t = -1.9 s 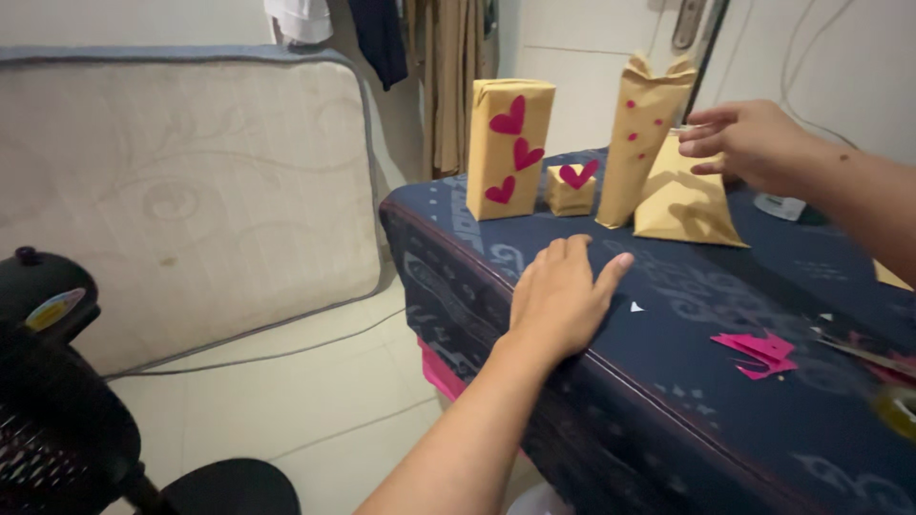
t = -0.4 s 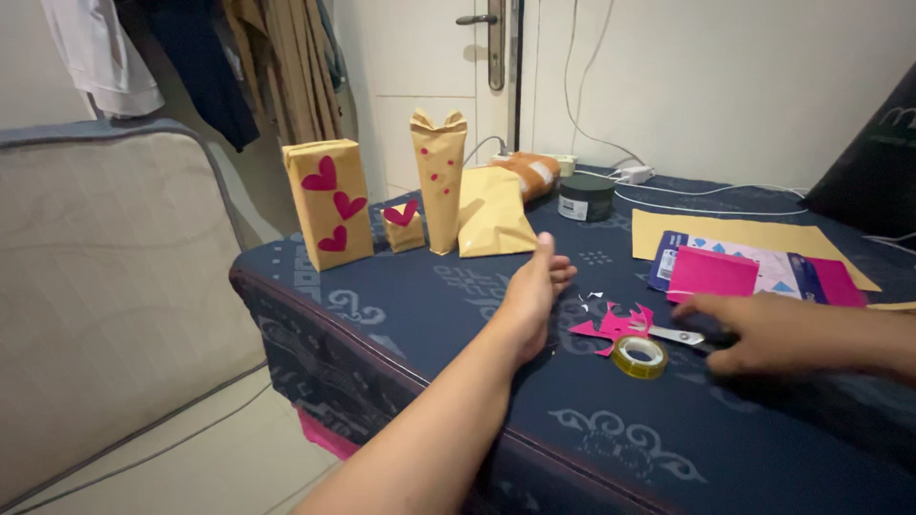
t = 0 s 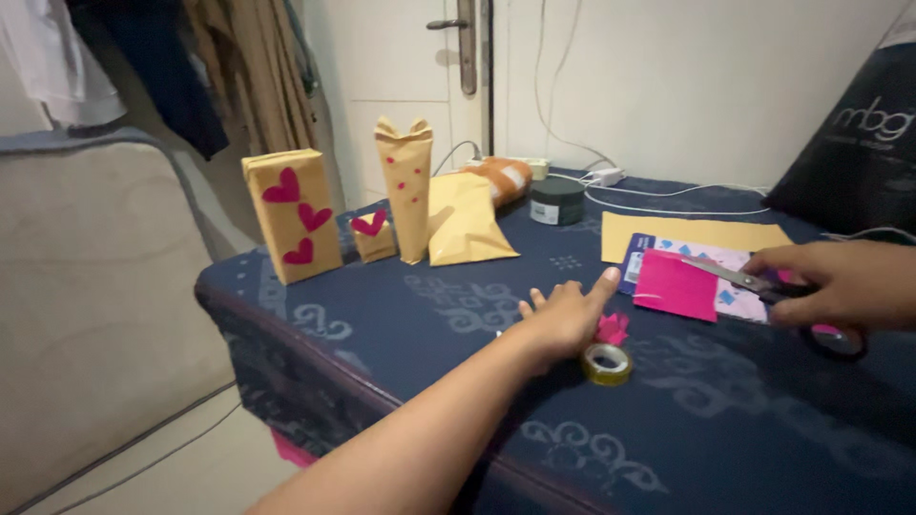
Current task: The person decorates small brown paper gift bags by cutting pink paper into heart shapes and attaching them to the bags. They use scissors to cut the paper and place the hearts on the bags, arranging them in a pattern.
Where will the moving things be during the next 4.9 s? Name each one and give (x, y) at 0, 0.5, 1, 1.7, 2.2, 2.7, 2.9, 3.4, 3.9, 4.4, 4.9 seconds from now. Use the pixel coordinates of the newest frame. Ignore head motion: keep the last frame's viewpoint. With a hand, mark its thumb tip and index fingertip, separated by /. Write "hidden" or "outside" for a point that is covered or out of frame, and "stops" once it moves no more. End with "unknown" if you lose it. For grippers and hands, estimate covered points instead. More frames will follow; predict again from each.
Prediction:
black and orange scissors: (780, 296) (792, 261) (573, 289) (448, 315) (495, 316) (450, 316) (452, 315) (540, 348) (552, 330) stops
creased pink paper sheet: (676, 285) (676, 285) (676, 285) (676, 285) (676, 285) (676, 285) (676, 285) (676, 285) (690, 288) (651, 242) (548, 369)
flat plain brown paper gift bag: (465, 222) (465, 222) (465, 222) (465, 222) (465, 222) (465, 222) (465, 222) (465, 222) (465, 222) (473, 218) (487, 221)
yellowish tape roll: (607, 363) (701, 380) (877, 417) (877, 417) (877, 417) (877, 417) (877, 417) (877, 417) (877, 417) (877, 417) hidden
pink paper scraps: (611, 329) (781, 370) (679, 344) (696, 338) (724, 349) (769, 366) stops
left hand: (614, 273)/(575, 289) (699, 246)/(664, 273) (562, 239)/(598, 261) (463, 273)/(458, 280) (502, 268)/(509, 275) (455, 270)/(454, 277) (469, 278)/(465, 282) (564, 312)/(547, 274) (461, 238)/(415, 248) (430, 240)/(428, 247) (481, 251)/(470, 254)
right hand: (772, 320)/(755, 283) (758, 292)/(761, 271) (592, 270)/(589, 277) (577, 331)/(568, 304) (752, 362)/(755, 351) (524, 359)/(509, 345) (552, 355)/(549, 346) (714, 290)/(743, 281) (713, 256)/(709, 259) (666, 208)/(654, 195) (541, 323)/(521, 306)

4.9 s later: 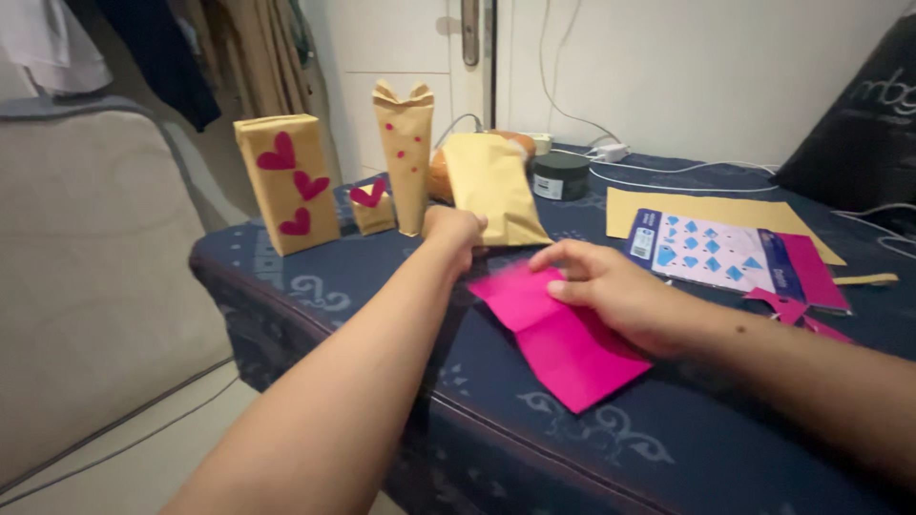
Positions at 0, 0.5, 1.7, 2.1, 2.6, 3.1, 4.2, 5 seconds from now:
black and orange scissors: (576, 285) (576, 285) (576, 285) (576, 285) (594, 267) (589, 274) (600, 155) (660, 102)
creased pink paper sheet: (558, 335) (656, 306) (533, 213) (544, 214) (523, 209) (458, 195) (520, 160) (552, 165)
flat plain brown paper gift bag: (494, 189) (467, 253) (504, 275) stops
left hand: (486, 220)/(475, 224) (451, 258)/(447, 267) (542, 220)/(543, 203) (543, 188)/(546, 186) (511, 180)/(507, 165) (437, 181)/(449, 177) (497, 177)/(509, 172) (519, 196)/(521, 193)
right hand: (549, 291)/(529, 274) (649, 249)/(635, 240) (566, 182)/(558, 159) (597, 164)/(587, 157) (611, 278)/(622, 277) (625, 295)/(633, 281) (594, 181)/(585, 183) (642, 140)/(643, 115)

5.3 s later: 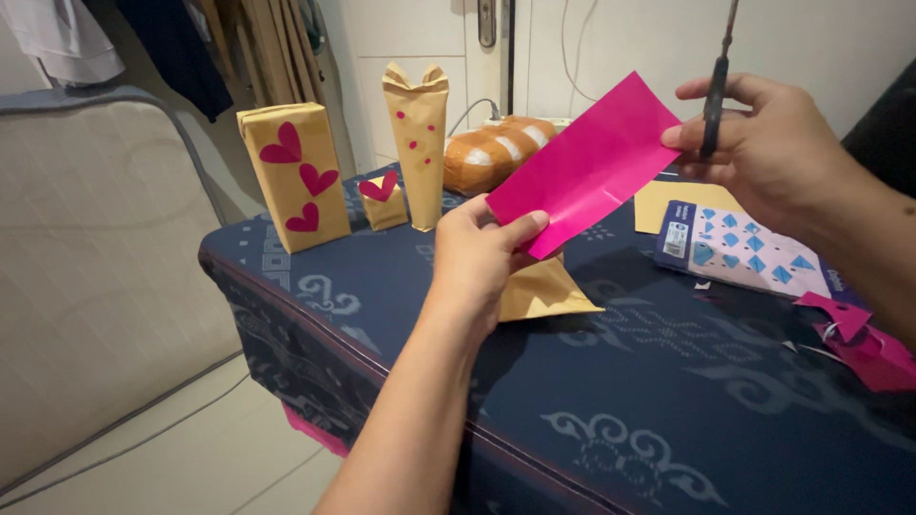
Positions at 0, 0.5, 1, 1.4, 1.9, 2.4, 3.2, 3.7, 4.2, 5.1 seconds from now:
black and orange scissors: (719, 80) (666, 192) (702, 263) (708, 275) (697, 266) (620, 169) (578, 184) (635, 162) (618, 154) (625, 153)
creased pink paper sheet: (587, 164) (526, 180) (526, 189) (535, 208) (487, 152) (473, 68) (475, 92) (482, 88) (514, 92) (534, 103)
left hand: (539, 212)/(539, 198) (489, 222)/(490, 208) (470, 214)/(477, 206) (469, 216)/(468, 208) (473, 206)/(437, 148) (494, 127)/(472, 82) (500, 119)/(487, 67) (503, 131)/(488, 78) (525, 117)/(506, 50) (537, 136)/(515, 55)
right hand: (673, 135)/(676, 98) (651, 211)/(656, 210) (715, 288)/(718, 274) (751, 301)/(718, 251) (737, 282)/(714, 268) (629, 170)/(600, 211) (591, 186)/(534, 228) (639, 175)/(621, 209) (651, 151)/(590, 200) (669, 146)/(605, 209)

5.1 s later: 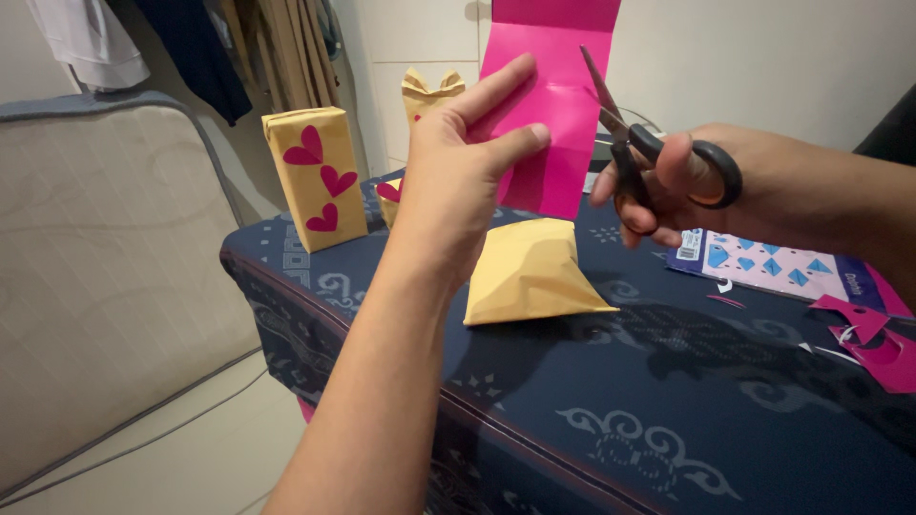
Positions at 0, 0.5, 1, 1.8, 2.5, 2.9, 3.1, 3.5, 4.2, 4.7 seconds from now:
black and orange scissors: (637, 147) (639, 147) (668, 114) (749, 56) (763, 56) (737, 62) (711, 74) (705, 77) stops
creased pink paper sheet: (548, 100) (550, 106) (538, 102) (602, 163) (600, 151) (599, 204) (609, 203) (600, 216) (600, 199) (609, 148)
left hand: (550, 132)/(530, 54) (550, 137)/(524, 56) (548, 155)/(523, 64) (585, 220)/(585, 105) (567, 199)/(554, 131) (584, 179)/(575, 131) (583, 180)/(574, 111) (584, 174)/(582, 144) (586, 191)/(578, 114) (575, 153)/(576, 151)
right hand: (679, 142)/(615, 206) (676, 144)/(617, 208) (667, 122)/(643, 160) (689, 97)/(677, 70) (697, 96)/(701, 64) (673, 120)/(673, 81) (653, 143)/(652, 92) (653, 139)/(644, 109) (653, 133)/(654, 106) (657, 123)/(660, 121)

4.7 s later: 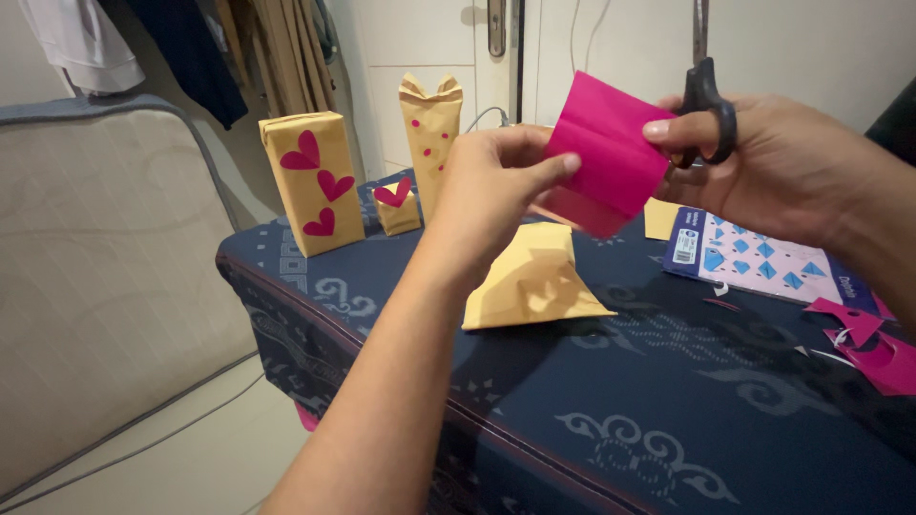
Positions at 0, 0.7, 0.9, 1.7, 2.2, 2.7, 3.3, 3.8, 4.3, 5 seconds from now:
black and orange scissors: (701, 86) (680, 104) (698, 95) (691, 304) stops
creased pink paper sheet: (607, 154) (596, 149) (592, 161) (570, 173) (608, 176) (622, 172) (580, 146) (587, 158) (594, 195) (590, 185)
left hand: (574, 159)/(574, 157) (559, 148)/(558, 148) (557, 160)/(549, 146) (541, 178)/(533, 160) (571, 172)/(567, 188) (580, 170)/(583, 188) (546, 154)/(544, 181) (573, 186)/(583, 192) (595, 157)/(578, 156) (575, 142)/(570, 145)
right hand: (655, 130)/(657, 128) (641, 146)/(635, 134) (661, 125)/(665, 117) (746, 333)/(690, 287) (651, 139)/(644, 162) (650, 138)/(647, 160) (602, 183)/(591, 185) (647, 140)/(636, 150) (639, 146)/(630, 158) (638, 147)/(620, 163)

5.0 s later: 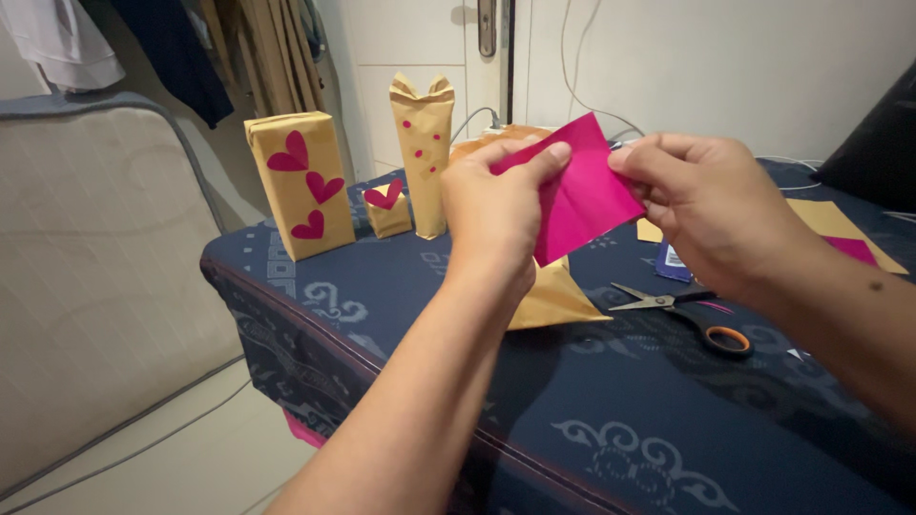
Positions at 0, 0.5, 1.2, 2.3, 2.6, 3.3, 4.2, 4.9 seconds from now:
creased pink paper sheet: (575, 189) (558, 203) (602, 184) (588, 190) (593, 186) (598, 181) (593, 181) (567, 173)
left hand: (560, 147)/(555, 150) (536, 164)/(533, 167) (571, 179)/(581, 186) (568, 177)/(586, 183) (576, 185)/(583, 178) (554, 155)/(572, 162) (564, 187)/(568, 174) (539, 159)/(553, 160)
right hand: (623, 152)/(605, 167) (610, 179)/(609, 210) (627, 166)/(629, 164) (608, 189)/(604, 173) (619, 173)/(608, 175) (633, 157)/(607, 156) (621, 174)/(598, 165) (601, 195)/(585, 181)

